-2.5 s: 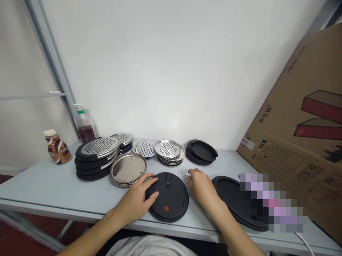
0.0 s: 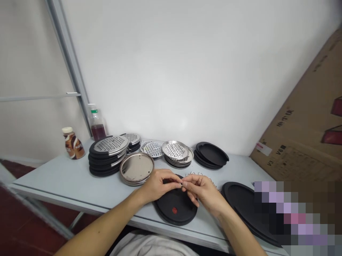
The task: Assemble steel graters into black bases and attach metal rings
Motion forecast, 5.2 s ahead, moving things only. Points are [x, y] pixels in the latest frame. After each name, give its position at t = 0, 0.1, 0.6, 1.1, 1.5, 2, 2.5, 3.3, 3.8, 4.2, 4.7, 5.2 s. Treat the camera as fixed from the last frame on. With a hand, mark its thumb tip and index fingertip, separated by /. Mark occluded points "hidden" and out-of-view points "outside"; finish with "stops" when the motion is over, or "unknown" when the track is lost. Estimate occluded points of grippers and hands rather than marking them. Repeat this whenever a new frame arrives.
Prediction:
small metal ring: [182, 184] [182, 185] [179, 178] [181, 172] [181, 176] [179, 179] [181, 179] [179, 177] [179, 178] [181, 179] [181, 179] [180, 176]
left hand: [180, 184]/[183, 182] [180, 185]/[183, 184] [178, 179]/[178, 177] [179, 178]/[179, 171] [179, 179]/[182, 174] [176, 178]/[180, 178] [179, 182]/[182, 180] [178, 180]/[179, 176] [179, 182]/[180, 177] [180, 182]/[184, 178] [178, 182]/[184, 178] [175, 177]/[180, 173]
right hand: [183, 182]/[181, 185] [183, 184]/[180, 186] [183, 180]/[179, 181] [188, 177]/[181, 174] [185, 178]/[178, 176] [182, 181]/[174, 179] [183, 180]/[175, 178] [183, 180]/[177, 180] [184, 179]/[178, 181] [183, 180]/[176, 182] [184, 181]/[180, 189] [184, 179]/[178, 182]

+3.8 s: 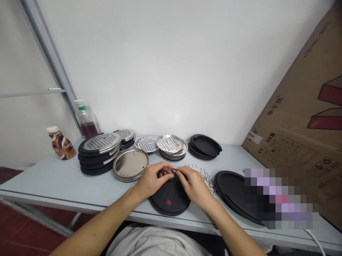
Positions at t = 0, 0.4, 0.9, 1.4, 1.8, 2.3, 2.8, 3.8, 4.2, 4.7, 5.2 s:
small metal ring: [173, 171] [174, 172] [175, 172] [173, 169] [174, 169] [175, 176] [173, 163] [169, 169] stops
left hand: [173, 175]/[174, 170] [173, 175]/[178, 170] [172, 175]/[177, 170] [169, 171]/[174, 166] [170, 172]/[175, 168] [170, 176]/[176, 176] [170, 165]/[173, 163] [166, 169]/[171, 169] [164, 170]/[170, 171] stops
right hand: [178, 172]/[172, 174] [177, 173]/[171, 175] [177, 173]/[174, 182] [178, 171]/[172, 175] [177, 171]/[174, 173] [174, 178]/[169, 169] [177, 166]/[173, 165] [176, 172]/[169, 170] [175, 172]/[169, 173] stops

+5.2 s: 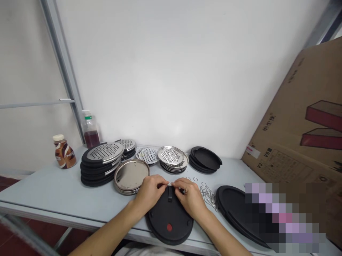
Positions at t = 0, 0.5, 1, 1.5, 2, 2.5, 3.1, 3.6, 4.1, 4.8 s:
round black base with steel grater: [170, 215] [170, 215] [170, 215] [171, 214] [170, 216] [170, 216] [170, 216] [172, 216] [172, 213] [172, 206]
small metal ring: [170, 184] [170, 185] [171, 185] [171, 185] [172, 185] [172, 185] [173, 186] [179, 187] hidden hidden
left hand: [165, 185]/[170, 186] [165, 189]/[175, 187] [166, 188]/[175, 186] [166, 187]/[171, 182] [170, 202]/[173, 183] [170, 202]/[173, 184] [171, 202]/[173, 183] [178, 227]/[183, 196] outside/[187, 210] [172, 247]/[179, 202]
right hand: [178, 188]/[169, 187] [177, 189]/[171, 192] [178, 188]/[171, 189] [179, 187]/[172, 185] [179, 188]/[173, 187] [179, 188]/[174, 187] [181, 187]/[175, 184] [187, 188]/[180, 184] [180, 209]/[178, 195] [183, 233]/[181, 193]

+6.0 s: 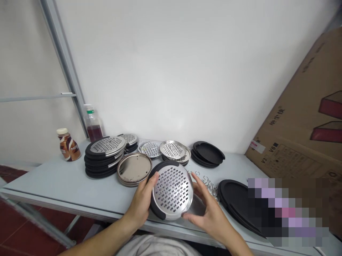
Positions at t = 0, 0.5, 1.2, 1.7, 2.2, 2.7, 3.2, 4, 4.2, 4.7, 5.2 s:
round black base with steel grater: [170, 190] [172, 180] hidden hidden [127, 135] stops
round steel tray: [135, 168] [135, 168] [135, 168] [135, 168] [135, 168] [135, 165] [134, 166] [170, 185] [172, 192] stops
left hand: [157, 173]/[161, 170] [159, 162]/[161, 162] unknown
right hand: [184, 214]/[192, 174] [190, 210]/[196, 174] [189, 203]/[188, 178] [188, 203]/[185, 181] [188, 204]/[184, 184] [179, 218]/[175, 193] unknown

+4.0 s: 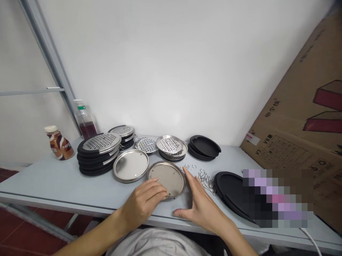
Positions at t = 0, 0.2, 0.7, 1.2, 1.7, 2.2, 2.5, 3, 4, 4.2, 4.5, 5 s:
round steel tray: [166, 180] [169, 186] [169, 188] stops
small perforated steel disc: [145, 145] [145, 145] [145, 145] [145, 145] [145, 145] [145, 145] [145, 145] [146, 143] [153, 138] [167, 168] [170, 185] [170, 187]
left hand: [161, 195]/[169, 198] [164, 204]/[171, 205] [171, 219]/[173, 187] [172, 221]/[174, 190] [174, 212]/[174, 183] [175, 161]/[165, 148] [175, 164]/[170, 149] [161, 155]/[159, 142] [158, 144]/[149, 130] [168, 182]/[169, 154] [170, 208]/[175, 176] [170, 206]/[176, 186]
right hand: [177, 212]/[184, 169] [177, 212]/[182, 170] [176, 212]/[180, 170] [176, 209]/[178, 173] stops

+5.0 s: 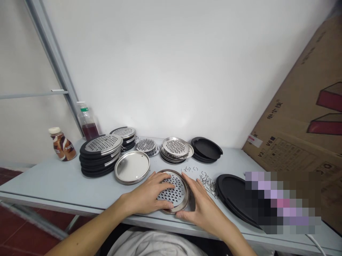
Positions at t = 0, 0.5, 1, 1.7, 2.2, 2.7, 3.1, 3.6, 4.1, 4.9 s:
rimmed steel grater lid: [175, 146] [175, 146] [175, 146] [176, 147] [176, 147] [180, 140] [186, 179] [186, 185] [177, 177] [170, 188]
left hand: [172, 209]/[178, 189] [171, 204]/[178, 191] [171, 204]/[177, 190] [169, 163]/[170, 150] [168, 153]/[167, 151] [169, 147]/[168, 146] [164, 186]/[163, 182] [162, 186]/[161, 182] [158, 176]/[158, 174] [156, 189]/[156, 179]
right hand: [178, 215]/[182, 173] [178, 214]/[182, 174] [178, 213]/[181, 174] [178, 214]/[179, 176] [177, 213]/[181, 180] [179, 208]/[183, 176] [199, 188]/[209, 166] [206, 188]/[206, 174] [198, 181]/[196, 176] [184, 197]/[185, 182]

